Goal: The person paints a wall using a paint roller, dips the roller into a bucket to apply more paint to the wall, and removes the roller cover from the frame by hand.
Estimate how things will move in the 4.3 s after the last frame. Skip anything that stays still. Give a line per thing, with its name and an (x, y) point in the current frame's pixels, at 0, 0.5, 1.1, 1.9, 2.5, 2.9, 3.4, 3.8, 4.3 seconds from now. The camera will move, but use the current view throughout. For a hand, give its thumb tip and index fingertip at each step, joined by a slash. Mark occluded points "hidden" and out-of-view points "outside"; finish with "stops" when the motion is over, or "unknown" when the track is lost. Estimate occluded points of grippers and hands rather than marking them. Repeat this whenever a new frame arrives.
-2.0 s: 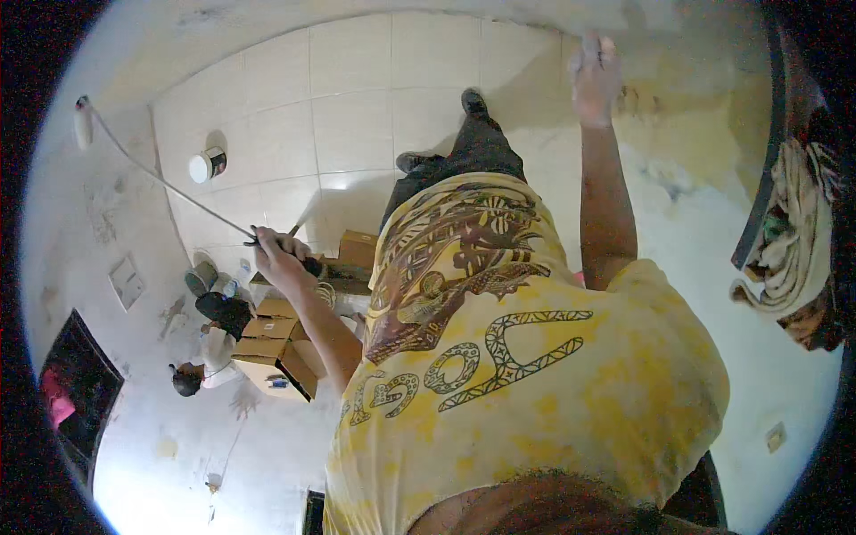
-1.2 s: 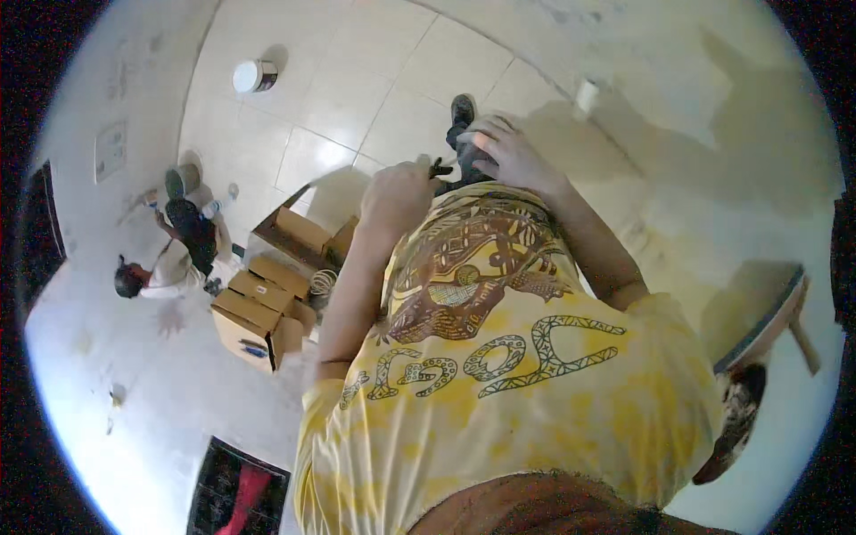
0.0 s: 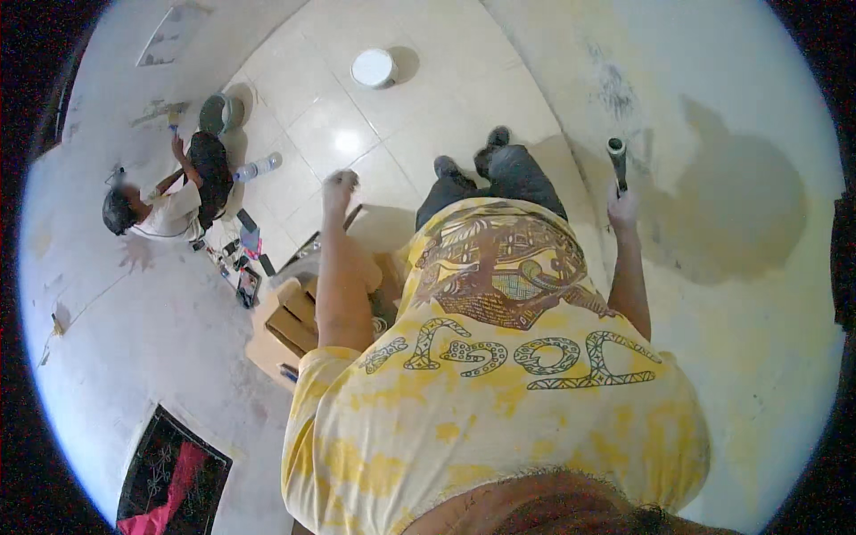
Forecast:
long-handled paint roller: (622, 191) (578, 79) outside outside outside outside outside outside outside
left hand: (353, 173)/(358, 180) (374, 187)/(376, 194) outside outside outside outside outside outside outside
right hand: (610, 181)/(612, 189) (565, 69)/(563, 67) outside outside (526, 128)/(515, 129) (358, 124)/(346, 129) (319, 93)/(312, 95) (360, 95)/(359, 95) (335, 105)/(346, 100)

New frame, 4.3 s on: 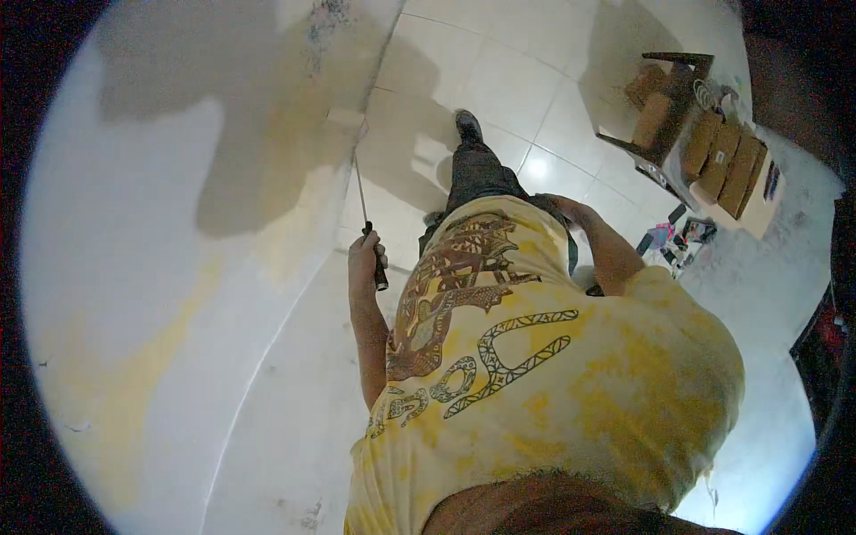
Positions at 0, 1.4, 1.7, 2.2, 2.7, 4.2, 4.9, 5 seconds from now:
long-handled paint roller: (362, 198) (359, 193) (381, 141) (452, 93) (550, 102) (460, 222) (443, 262) (440, 297)
left hand: (376, 229)/(378, 237) (364, 228)/(366, 234) (381, 179)/(381, 184) (446, 138)/(438, 137) (532, 141)/(523, 144) (496, 257)/(482, 257) (491, 252)/(495, 243) (483, 278)/(486, 266)
right hand: (534, 205)/(523, 196) (562, 255)/(561, 251) (567, 216)/(565, 214) (598, 175)/(596, 174) (623, 147)/(620, 147) (641, 77)/(633, 80) (583, 90)/(576, 82) (577, 92)/(573, 84)

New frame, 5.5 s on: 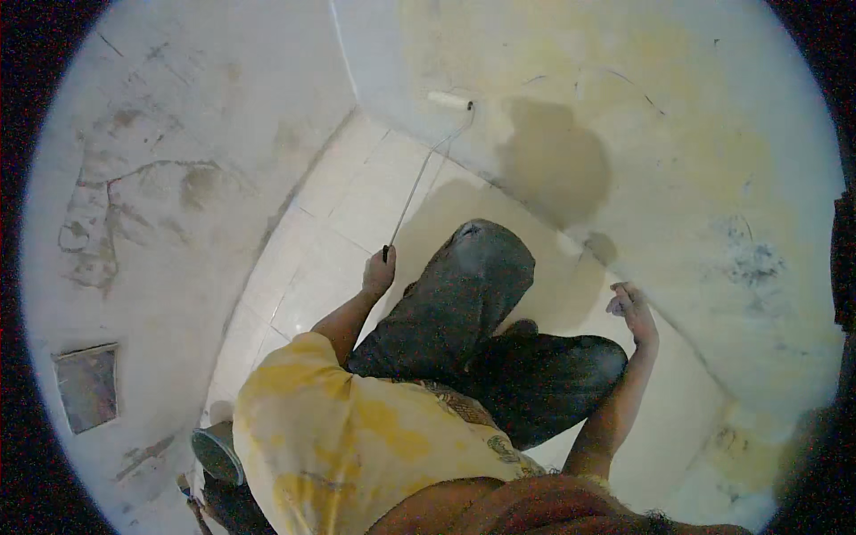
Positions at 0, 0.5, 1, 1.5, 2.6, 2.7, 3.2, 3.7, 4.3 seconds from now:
long-handled paint roller: (412, 191) (385, 197) (491, 196) (360, 200) (590, 267) (576, 256) (342, 174) (330, 228) (337, 157)
left hand: (394, 241)/(391, 253) (371, 228)/(364, 247) (416, 253)/(413, 247) (345, 239)/(337, 252) (569, 250)/(556, 241) (551, 233)/(539, 225) (294, 170)/(280, 168) (318, 268)/(315, 281) (344, 183)/(342, 201)
right hand: (619, 286)/(613, 287) (615, 282)/(611, 282) (608, 277)/(606, 276) (601, 276)/(604, 270) (485, 259)/(482, 253) (487, 254)/(483, 248) (490, 261)/(495, 258) (486, 258)/(495, 249) (506, 246)/(514, 239)

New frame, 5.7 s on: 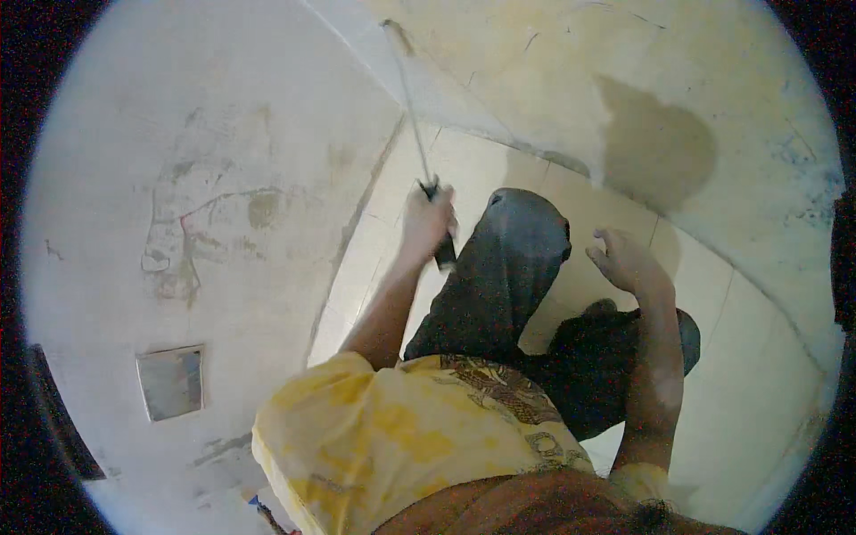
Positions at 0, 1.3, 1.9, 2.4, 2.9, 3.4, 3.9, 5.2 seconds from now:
long-handled paint roller: (419, 140) (436, 70) (388, 24) (438, 66) outside (418, 50) outside outside
left hand: (452, 186)/(446, 200) (465, 175)/(452, 166) (411, 118)/(395, 89) (441, 158)/(427, 127) outside (417, 139)/(403, 107) (368, 37)/(345, 10) outside
right hand: (593, 243)/(604, 231) (591, 246)/(601, 231) (588, 246)/(600, 231) (586, 244)/(597, 230) (584, 235)/(596, 224) (559, 237)/(573, 221) (566, 233)/(579, 217) (566, 227)/(578, 211)

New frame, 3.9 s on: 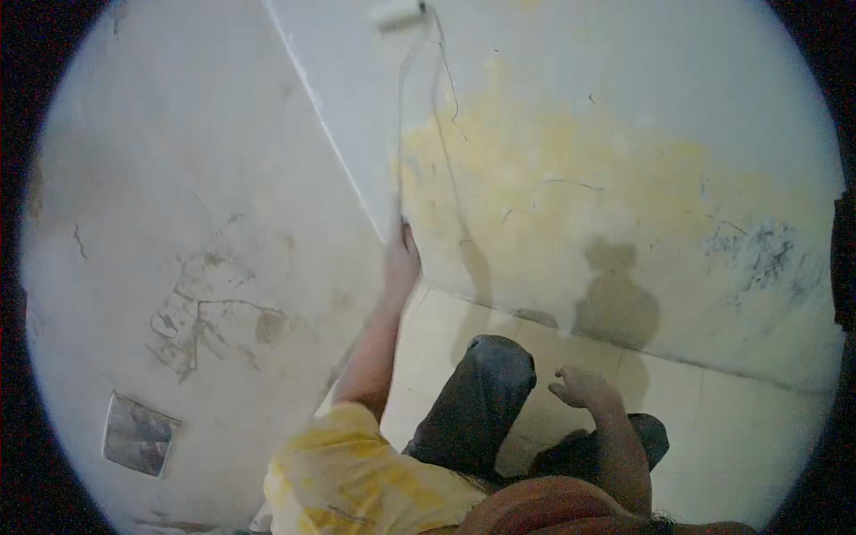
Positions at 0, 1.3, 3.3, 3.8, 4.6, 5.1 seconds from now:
long-handled paint roller: (400, 147) (298, 97) (509, 91) (557, 62) (563, 121) (628, 175)
left hand: (408, 223)/(395, 195) (312, 130)/(300, 115) (458, 167)/(469, 132) (486, 143)/(504, 104) (482, 215)/(496, 180) (499, 246)/(528, 214)
right hand: (551, 384)/(561, 371) (551, 380)/(559, 367) (549, 370)/(559, 363) (561, 364)/(570, 359) (532, 190)/(532, 160) (635, 148)/(652, 157)

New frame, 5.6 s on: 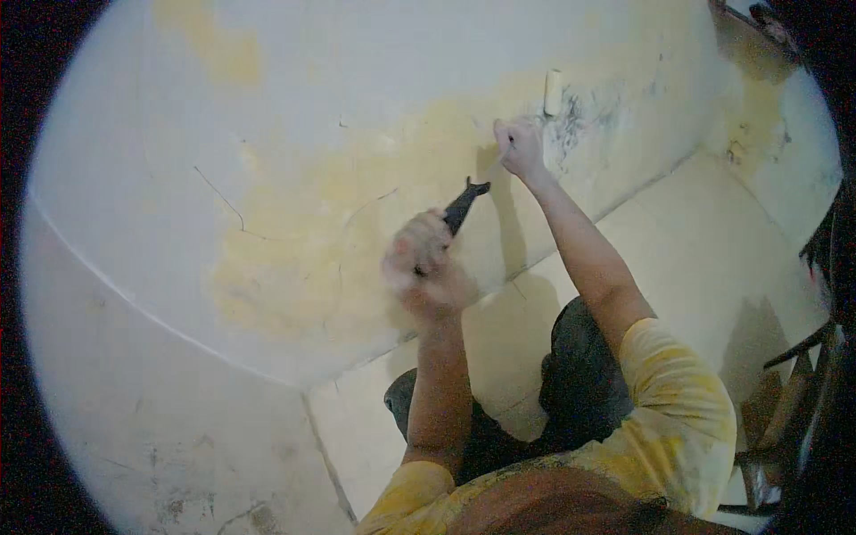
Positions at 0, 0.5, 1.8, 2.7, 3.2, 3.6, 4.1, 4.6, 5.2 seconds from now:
long-handled paint roller: (495, 167) (244, 314) (473, 250) (490, 254) (479, 286) (470, 287) (476, 271) (466, 280) (490, 270)
left hand: (404, 242)/(421, 262) outside/(245, 528) (391, 382)/(419, 372) (497, 274)/(495, 285) (534, 280)/(522, 292) (496, 255)/(487, 271) (458, 246)/(455, 265) (453, 253)/(454, 273) (491, 237)/(490, 257)
right hand: (496, 124)/(505, 135) (242, 299)/(263, 291) (459, 238)/(463, 235) (466, 243)/(462, 233) (438, 294)/(432, 280) (445, 291)/(449, 287) (459, 282)/(456, 279) (458, 292)/(447, 286) (476, 281)/(466, 280)

